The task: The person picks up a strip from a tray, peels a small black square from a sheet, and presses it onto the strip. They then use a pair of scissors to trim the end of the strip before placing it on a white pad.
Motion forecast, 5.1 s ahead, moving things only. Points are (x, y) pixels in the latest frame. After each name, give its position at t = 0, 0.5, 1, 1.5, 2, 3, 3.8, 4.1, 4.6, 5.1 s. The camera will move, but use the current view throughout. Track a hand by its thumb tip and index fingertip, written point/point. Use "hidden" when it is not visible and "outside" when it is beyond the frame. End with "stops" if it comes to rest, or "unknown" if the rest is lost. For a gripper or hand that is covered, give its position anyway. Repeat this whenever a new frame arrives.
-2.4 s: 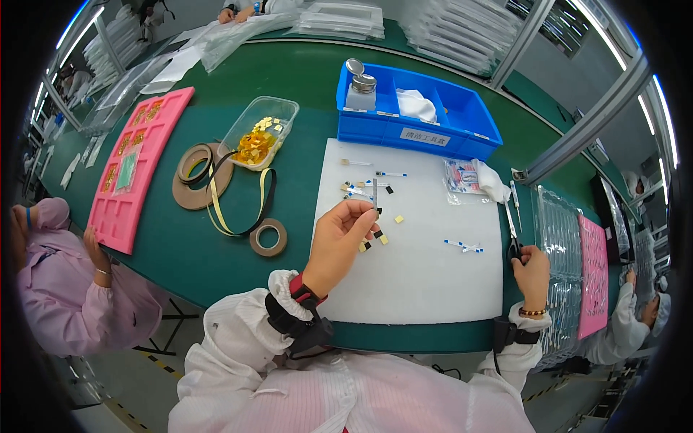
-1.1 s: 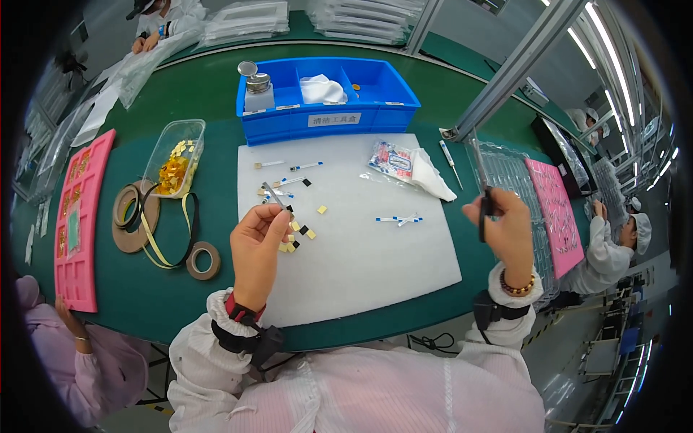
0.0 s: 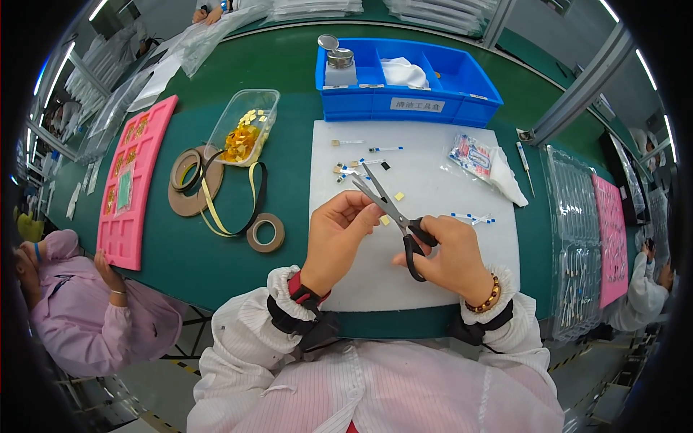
black-handled scissors: (402, 222) (401, 220) (421, 205) (439, 169) (433, 169) (433, 169) (433, 169) (438, 167) hidden hidden
thin flex cable strip: (366, 192) (361, 187) (361, 188) (369, 196) (400, 215) hidden hidden hidden hidden hidden
left hand: (375, 209)/(378, 205) (372, 207)/(375, 204) (368, 202)/(369, 199) (380, 212)/(381, 207) (387, 229)/(387, 225) unknown
right hand: (391, 261)/(426, 248) (395, 253)/(426, 246) (407, 239)/(441, 228) (448, 188)/(457, 172) (421, 228)/(424, 223) (581, 268)/(584, 272) (499, 211)/(503, 203) (452, 185)/(458, 172) (386, 150)/(386, 146) (387, 157)/(388, 152)

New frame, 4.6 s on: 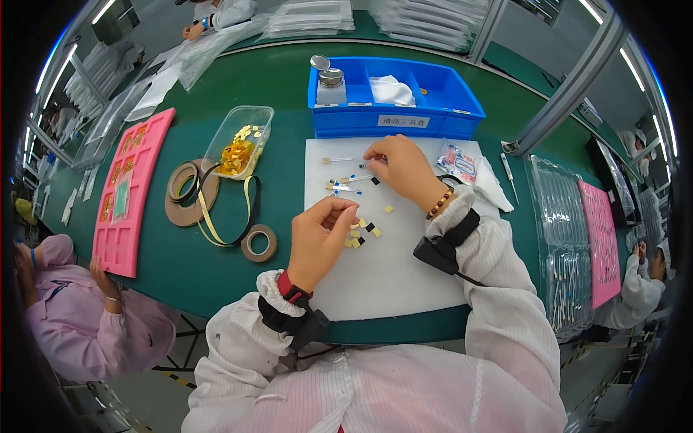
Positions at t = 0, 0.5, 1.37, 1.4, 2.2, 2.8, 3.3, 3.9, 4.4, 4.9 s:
black-handled scissors: hidden hidden (422, 179) (422, 179) (426, 179) (441, 180) (407, 192) (374, 220) stops
thin flex cable strip: (367, 165) (377, 163) (400, 251) stops
small black adhesive square: hidden hidden hidden hidden hidden (343, 205) (354, 207) (357, 213) hidden hidden
left hand: (352, 210)/(354, 208) (355, 212)/(357, 210) (362, 221)/(362, 219) (362, 221)/(361, 218) (363, 229)/(363, 222) (342, 204)/(340, 199) (346, 204)/(348, 201) (347, 209)/(351, 200) (349, 210)/(354, 204) (351, 213)/(357, 206)
right hand: (372, 165)/(373, 161) (373, 171)/(374, 167) (397, 261)/(398, 256) (397, 260)/(398, 257) (439, 198)/(445, 179) (454, 202)/(458, 173) (397, 234)/(415, 200) (367, 260)/(386, 223) stops

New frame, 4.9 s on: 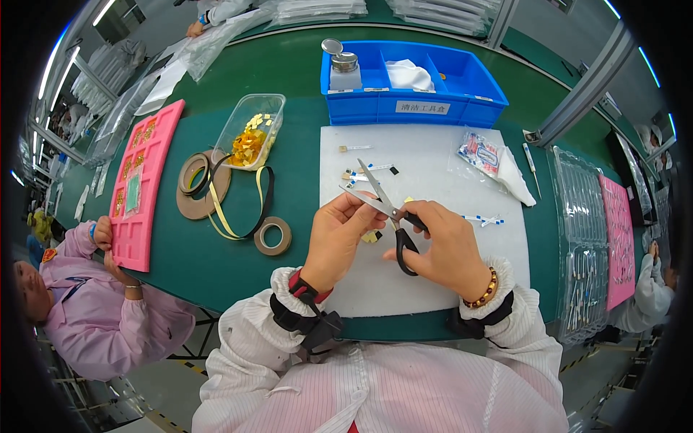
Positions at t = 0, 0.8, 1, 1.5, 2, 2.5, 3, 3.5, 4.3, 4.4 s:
black-handled scissors: (394, 214) (397, 211) (400, 208) (414, 204) (416, 210) (416, 209) (455, 180) (457, 164) (450, 171) (452, 173)
small black adhesive square: hidden (380, 208) (379, 203) hidden hidden hidden (359, 212) stops
left hand: (369, 204)/(376, 198) (370, 203)/(377, 201) (369, 201)/(374, 198) (327, 189)/(329, 183) (382, 217)/(384, 209) (378, 212)/(378, 209) (235, 134)/(233, 133) (236, 144)/(232, 146) (231, 126)/(230, 138) (235, 134)/(233, 146)
right hand: (387, 254)/(407, 214) (396, 239)/(410, 208) (401, 236)/(414, 205) (417, 223)/(427, 184) (435, 214)/(423, 189) (437, 212)/(421, 190) (453, 199)/(469, 169) (466, 186)/(475, 176) (462, 189)/(467, 180) (466, 190)/(468, 182)

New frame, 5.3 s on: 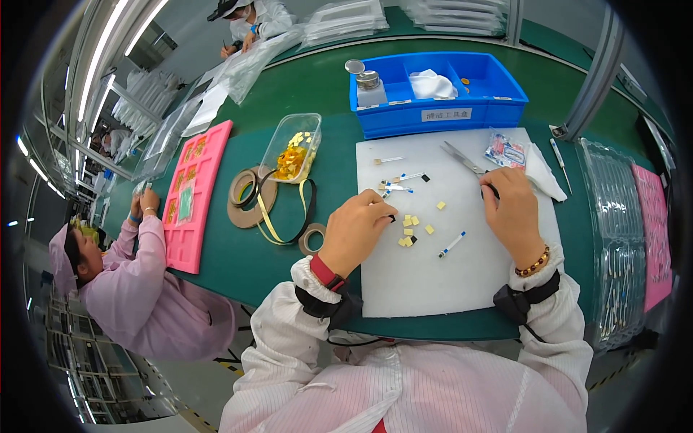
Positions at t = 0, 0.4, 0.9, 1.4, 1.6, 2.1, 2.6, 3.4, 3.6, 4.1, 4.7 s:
small black adhesive square: (391, 218) (417, 214) (435, 222) (432, 222) (433, 220) (434, 225) stops
left hand: (388, 220)/(391, 212) (410, 213)/(410, 214) (428, 224)/(429, 221) (425, 228)/(425, 226) (425, 226)/(425, 224) (427, 229)/(427, 226) stops
right hand: (489, 187)/(488, 183) (448, 219)/(449, 210) (443, 223)/(447, 221) (442, 224)/(447, 220) (443, 227)/(447, 225) stops

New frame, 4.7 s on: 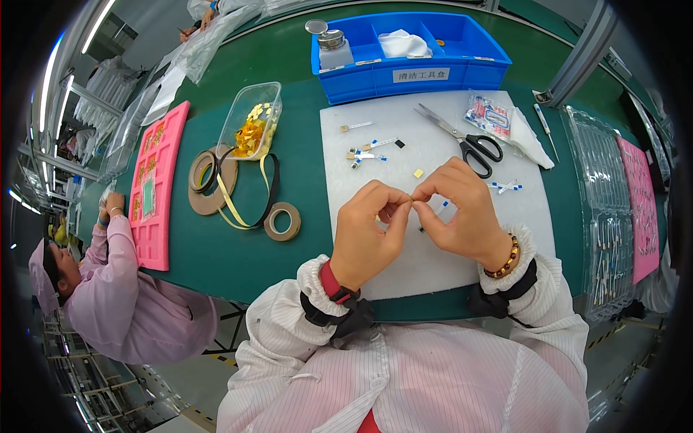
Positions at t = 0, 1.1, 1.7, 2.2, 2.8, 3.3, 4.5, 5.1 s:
small black adhesive square: (412, 199) (424, 179) (421, 186) (417, 207) (417, 201) (424, 191) (418, 222) (413, 215)
left hand: (405, 206)/(405, 202) (234, 134)/(233, 135) (302, 144)/(306, 148) (404, 215)/(405, 218) (392, 209)/(394, 207) (240, 131)/(237, 136) (407, 224)/(411, 234) (400, 222)/(397, 220)
right hand: (424, 204)/(426, 200) (437, 181)/(438, 179) (434, 185)/(434, 183) (427, 204)/(429, 203) (431, 200)/(435, 200) (437, 190)/(440, 190) (426, 217)/(426, 213) (423, 215)/(430, 206)

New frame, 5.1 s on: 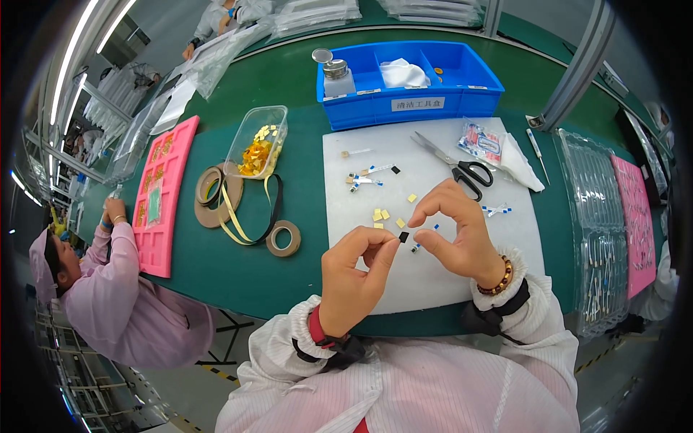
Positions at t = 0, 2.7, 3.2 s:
small black adhesive square: (404, 236) (417, 247) (416, 249)
left hand: (392, 242)/(389, 240) (400, 276)/(416, 253) (400, 276)/(414, 254)

